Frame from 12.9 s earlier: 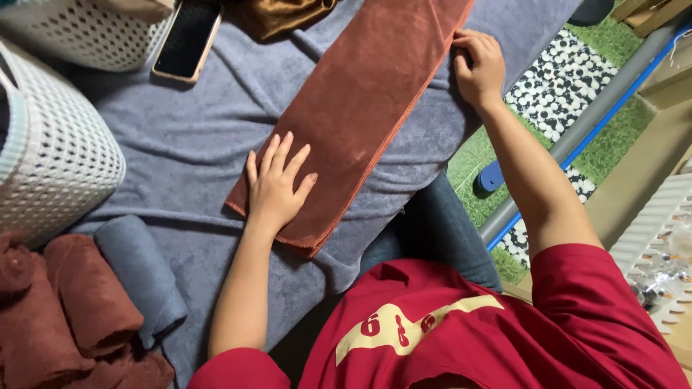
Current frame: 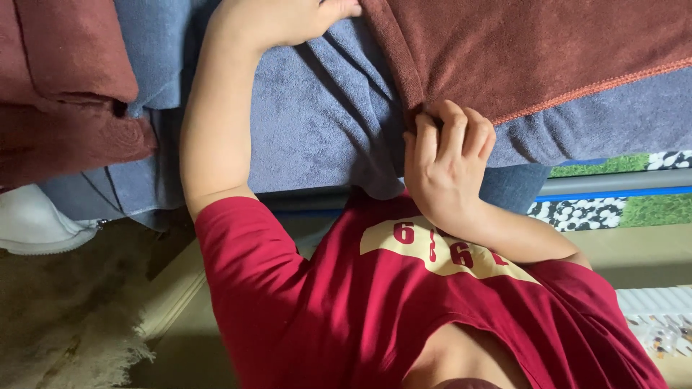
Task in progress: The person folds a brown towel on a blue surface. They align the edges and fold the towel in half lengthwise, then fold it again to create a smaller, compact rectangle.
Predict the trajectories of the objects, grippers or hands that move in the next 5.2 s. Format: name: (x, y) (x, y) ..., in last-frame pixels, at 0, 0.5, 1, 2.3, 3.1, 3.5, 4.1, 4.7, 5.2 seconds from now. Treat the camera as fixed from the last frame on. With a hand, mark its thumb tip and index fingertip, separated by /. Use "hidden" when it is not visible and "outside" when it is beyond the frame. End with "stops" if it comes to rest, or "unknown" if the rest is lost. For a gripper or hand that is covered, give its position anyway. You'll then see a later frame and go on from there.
long folded brown towel: (519, 43) (529, 44) (546, 41) (545, 61) (543, 61) (617, 16) outside outside outside
right hand: (415, 125)/(423, 118) (416, 123)/(434, 113) (441, 107)/(456, 125) (433, 129)/(439, 124) (422, 121)/(434, 112) (433, 116)/(440, 108) (426, 113)/(441, 99) (432, 106)/(449, 89) (433, 107)/(450, 89)

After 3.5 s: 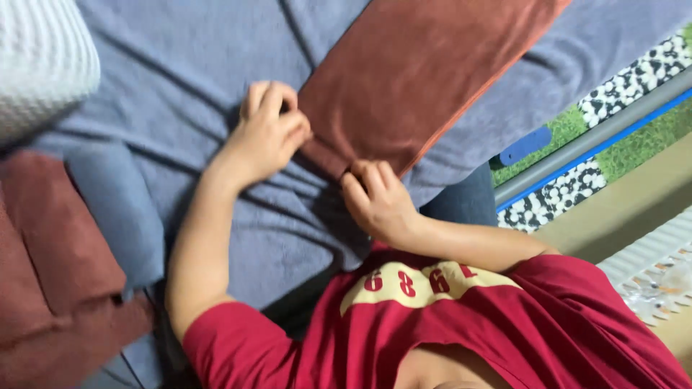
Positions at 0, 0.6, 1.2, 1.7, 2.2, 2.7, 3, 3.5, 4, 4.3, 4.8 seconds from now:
long folded brown towel: (416, 76) (441, 40) (437, 40) (431, 44) (431, 51) (434, 50) (435, 47) (442, 37) (459, 16) (461, 20) (457, 33)
left hand: (307, 134)/(293, 132) (310, 126)/(298, 134) (318, 122)/(302, 124) (322, 160)/(321, 142) (320, 166)/(320, 144) (330, 155)/(324, 141) (335, 149)/(322, 141) (339, 136)/(321, 138) (336, 141)/(327, 136) (342, 137)/(323, 140) (342, 138)/(321, 142)
right hand: (345, 184)/(347, 177) (339, 185)/(343, 171) (342, 178)/(346, 162) (343, 178)/(347, 162) (339, 181)/(350, 164) (345, 175)/(355, 161) (355, 168)/(361, 163) (345, 181)/(343, 161) (339, 170)/(345, 148) (337, 175)/(345, 154) (338, 182)/(336, 162)

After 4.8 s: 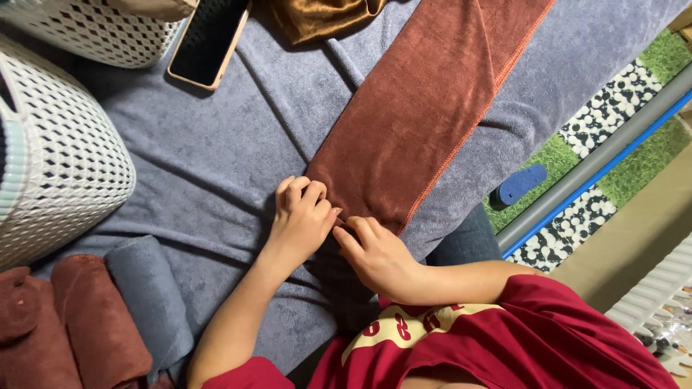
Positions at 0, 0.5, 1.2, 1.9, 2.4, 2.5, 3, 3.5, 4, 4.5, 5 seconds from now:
long folded brown towel: (419, 113) (423, 102) (419, 112) (407, 133) (395, 163) (388, 161) (409, 133) (429, 108) (428, 103) (428, 101) (430, 96)
left hand: (339, 207)/(322, 212) (351, 204)/(337, 208) (343, 211)/(333, 212) (346, 212)/(338, 208) (359, 221)/(355, 186) (356, 224)/(353, 187) (359, 220)/(357, 179) (356, 214)/(359, 180) (355, 214)/(358, 178) (348, 210)/(354, 176) (342, 226)/(337, 219)
right hand: (340, 246)/(336, 229) (348, 228)/(352, 228) (341, 247)/(339, 224) (373, 251)/(376, 240) (368, 181)/(366, 141) (393, 159)/(393, 122) (366, 249)/(363, 225) (359, 253)/(354, 234) (369, 252)/(374, 239) (349, 240)/(349, 228) (351, 236)/(351, 227)

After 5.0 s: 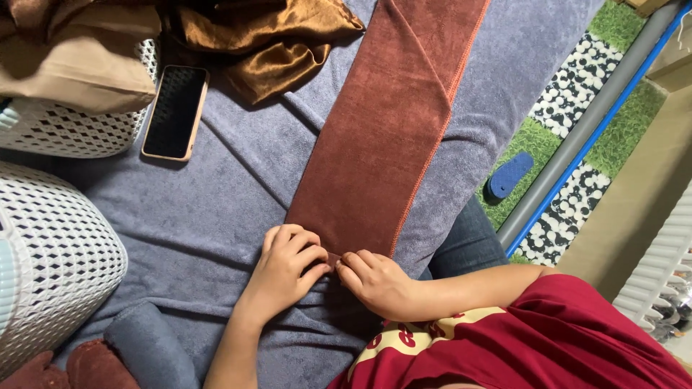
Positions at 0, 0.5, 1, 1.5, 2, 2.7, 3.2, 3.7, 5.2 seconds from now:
long folded brown towel: (386, 128) (385, 131) (383, 129) (382, 129) (388, 130) (383, 131) (385, 132) (383, 134) (381, 163)
left hand: (329, 267)/(324, 261) (321, 267)/(325, 252) (326, 266)/(325, 251) (328, 262)/(326, 249) (332, 268)/(327, 248) (340, 253)/(328, 246) (316, 227)/(303, 234) (337, 255)/(330, 247) (348, 257)/(346, 240)
right hand: (340, 275)/(339, 265) (346, 277)/(341, 256) (338, 268)/(342, 251) (339, 279)/(334, 260) (342, 268)/(343, 255) (347, 272)/(348, 248) (343, 269)/(349, 253) (340, 265)/(353, 254) (365, 265)/(361, 248)

